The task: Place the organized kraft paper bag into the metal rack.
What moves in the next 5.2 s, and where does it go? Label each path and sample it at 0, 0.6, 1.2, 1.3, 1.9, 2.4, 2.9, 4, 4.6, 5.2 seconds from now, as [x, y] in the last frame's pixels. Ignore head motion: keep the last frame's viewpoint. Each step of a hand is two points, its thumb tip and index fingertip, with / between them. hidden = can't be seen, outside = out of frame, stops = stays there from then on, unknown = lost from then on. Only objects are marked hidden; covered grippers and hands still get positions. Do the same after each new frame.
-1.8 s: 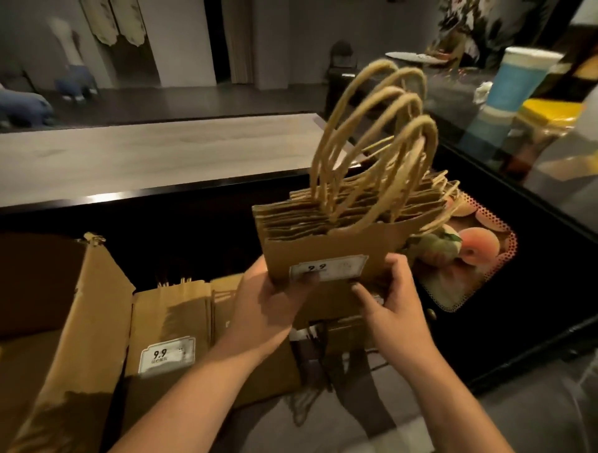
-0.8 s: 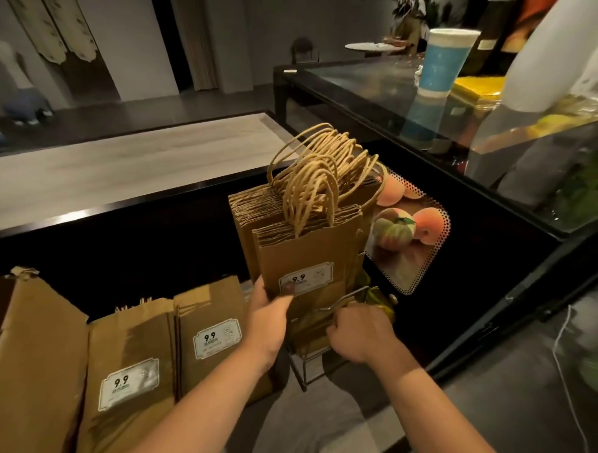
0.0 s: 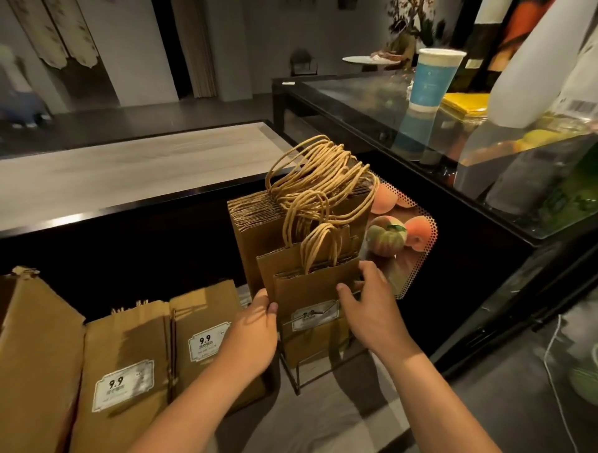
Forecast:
bundle of kraft paper bags: [313, 294] [311, 288] hidden hidden hidden hidden [302, 269] [322, 289] [326, 284] [326, 284]
bundle of kraft paper bags: [123, 383] [123, 383] [123, 383] [123, 383] [123, 383] [123, 383] [123, 383] [123, 383] [125, 386] [135, 383]
kraft paper bag with handles: [316, 313] [317, 314] [253, 301] [277, 286] [304, 289] [319, 286] [326, 293] [320, 304] stops
left hand: [273, 305]/[269, 286] [268, 291]/[282, 277] [193, 293]/[206, 310] [217, 278]/[238, 291] [263, 293]/[272, 291] [283, 295]/[287, 302] [284, 302]/[290, 312] [297, 311]/[262, 265] [138, 389]/[104, 371] [128, 387]/[121, 376]
right hand: [338, 280]/[350, 259] [349, 274]/[346, 273] [341, 285]/[359, 283] [339, 291]/[350, 294] [326, 333]/[336, 346] [330, 324]/[336, 329] [333, 298]/[368, 263] [334, 288]/[364, 255] [162, 372]/[172, 348] [144, 361]/[174, 338]

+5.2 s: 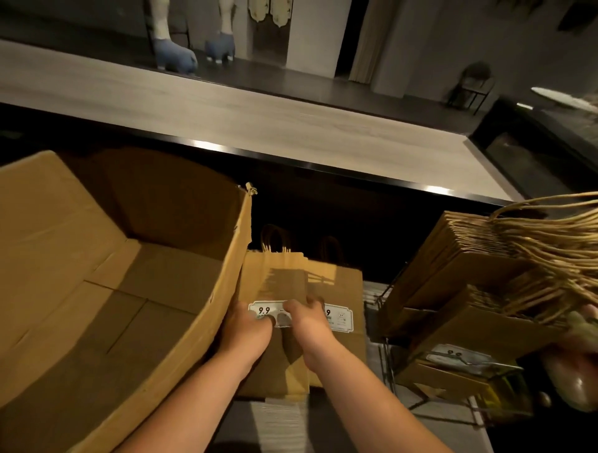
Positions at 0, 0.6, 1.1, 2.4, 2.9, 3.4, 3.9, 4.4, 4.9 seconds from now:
bundle of kraft paper bags: [276, 318] [302, 315] [349, 341] [468, 315] [466, 329] [483, 355] [490, 345] [490, 355] [482, 347]
left hand: [267, 317]/[263, 303] [294, 318]/[268, 297] [336, 342]/[340, 334] [459, 335]/[446, 308] [437, 331]/[432, 323] [452, 338]/[444, 332] [529, 360]/[456, 288] [450, 353]/[426, 295] [285, 317]/[262, 285]
right hand: [287, 304]/[306, 296] [307, 321]/[314, 303] [354, 343]/[355, 330] [455, 388]/[445, 395] [462, 374]/[461, 388] [516, 365]/[565, 347] [494, 334]/[525, 318] [504, 364]/[549, 353] [327, 322]/[328, 312]

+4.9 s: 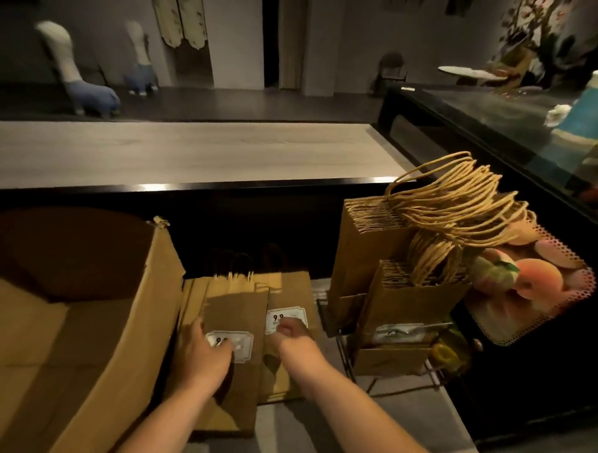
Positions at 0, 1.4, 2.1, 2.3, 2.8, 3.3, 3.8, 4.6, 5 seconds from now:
bundle of kraft paper bags: [229, 346] [280, 314] [372, 280] [378, 261] [373, 280] [379, 272] [380, 282] [368, 272] [373, 279]
left hand: [231, 341]/[203, 314] [257, 323]/[254, 315] [384, 299]/[364, 277] [386, 281]/[375, 267] [382, 296]/[372, 280] [383, 286]/[371, 260] [378, 288]/[383, 271] [375, 299]/[381, 270] [376, 301]/[374, 270]
right hand: [271, 334]/[273, 322] [292, 320]/[287, 297] [411, 348]/[406, 360] [405, 352]/[399, 363] [411, 361]/[403, 367] [411, 361]/[412, 376] [389, 329]/[392, 345] [389, 330]/[397, 367] [386, 337]/[395, 364]

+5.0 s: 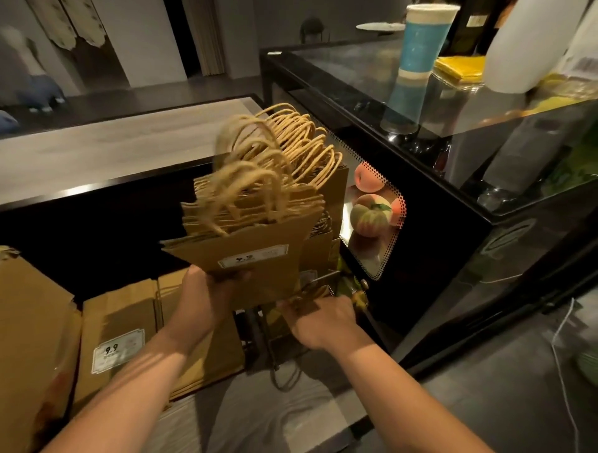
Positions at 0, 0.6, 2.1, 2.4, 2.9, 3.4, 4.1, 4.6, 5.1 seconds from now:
bundle of kraft paper bags: [252, 250] [258, 252] [245, 233] [244, 247] [253, 252] [236, 251] [291, 262] [300, 270] [295, 273]
left hand: [248, 271]/[242, 242] [258, 280]/[249, 264] [244, 260]/[240, 244] [249, 268]/[244, 253] [251, 269]/[244, 252] [237, 278]/[230, 261] [254, 275]/[258, 257] [260, 282]/[259, 271] [267, 284]/[267, 289]
right hand: [282, 300]/[301, 322] [278, 312]/[317, 336] [300, 305]/[307, 292] [297, 307]/[310, 304] [295, 289]/[310, 298] [295, 275]/[312, 300] [306, 282]/[314, 296] [323, 288]/[331, 275] [319, 256]/[327, 235]

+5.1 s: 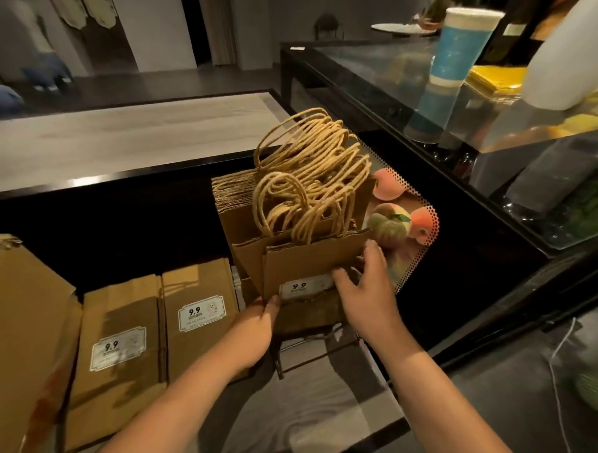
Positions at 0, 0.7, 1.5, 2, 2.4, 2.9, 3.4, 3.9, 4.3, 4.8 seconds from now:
bundle of kraft paper bags: [306, 280] [278, 271] [269, 290] [204, 316] [146, 352] [186, 352] [265, 320] [281, 300] stops
kraft paper bag with handles: hidden hidden [227, 248] [174, 264] [135, 313] [221, 257] [273, 268] [285, 270] [283, 285] [306, 297]
left hand: [279, 291]/[277, 295] [286, 260]/[274, 223] [172, 213]/[171, 213] [153, 252]/[142, 252] [105, 295]/[96, 263] [206, 249]/[192, 223] [260, 249]/[247, 235] [258, 245]/[257, 236] [251, 272]/[247, 259] [264, 290]/[275, 284]
right hand: [336, 266]/[344, 245] [330, 265]/[348, 233] [314, 278]/[372, 237] [309, 274]/[360, 239] [323, 258]/[359, 230] [361, 237]/[358, 240] [356, 256]/[354, 256] [322, 311]/[314, 305] [321, 312]/[329, 323] [331, 321]/[334, 315]

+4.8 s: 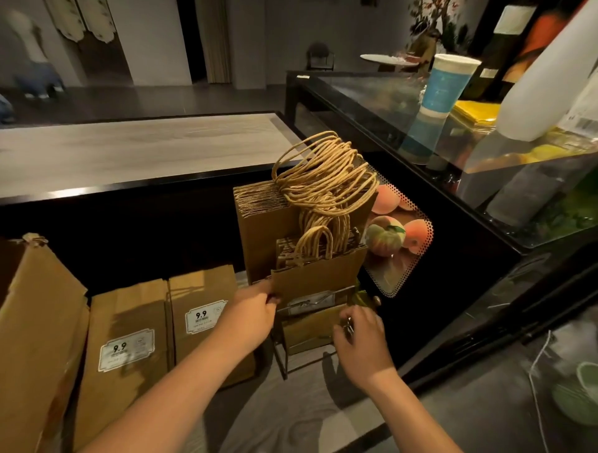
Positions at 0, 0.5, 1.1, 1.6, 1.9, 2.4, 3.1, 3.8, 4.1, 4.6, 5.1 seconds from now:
bundle of kraft paper bags: [207, 317] [207, 317] [207, 317] [207, 317] [198, 321] [175, 318] [154, 314] [165, 323] [178, 317] [193, 311] [272, 232]
left hand: [275, 291]/[285, 286] [310, 285]/[273, 242] [279, 308]/[257, 266] [162, 353]/[150, 324] [171, 363]/[159, 331] [169, 353]/[160, 333] [167, 319]/[162, 316] [169, 353]/[164, 346] [174, 331]/[169, 321] [204, 332]/[198, 318] [261, 262]/[247, 237]
right hand: [335, 322]/[337, 317] [322, 277]/[350, 238] [331, 295]/[346, 278] [211, 329]/[218, 314] [210, 323]/[233, 310] [194, 314]/[218, 294] [201, 321]/[198, 301] [219, 346]/[217, 319] [227, 332]/[221, 297] [252, 325]/[240, 312] [313, 325]/[320, 337]

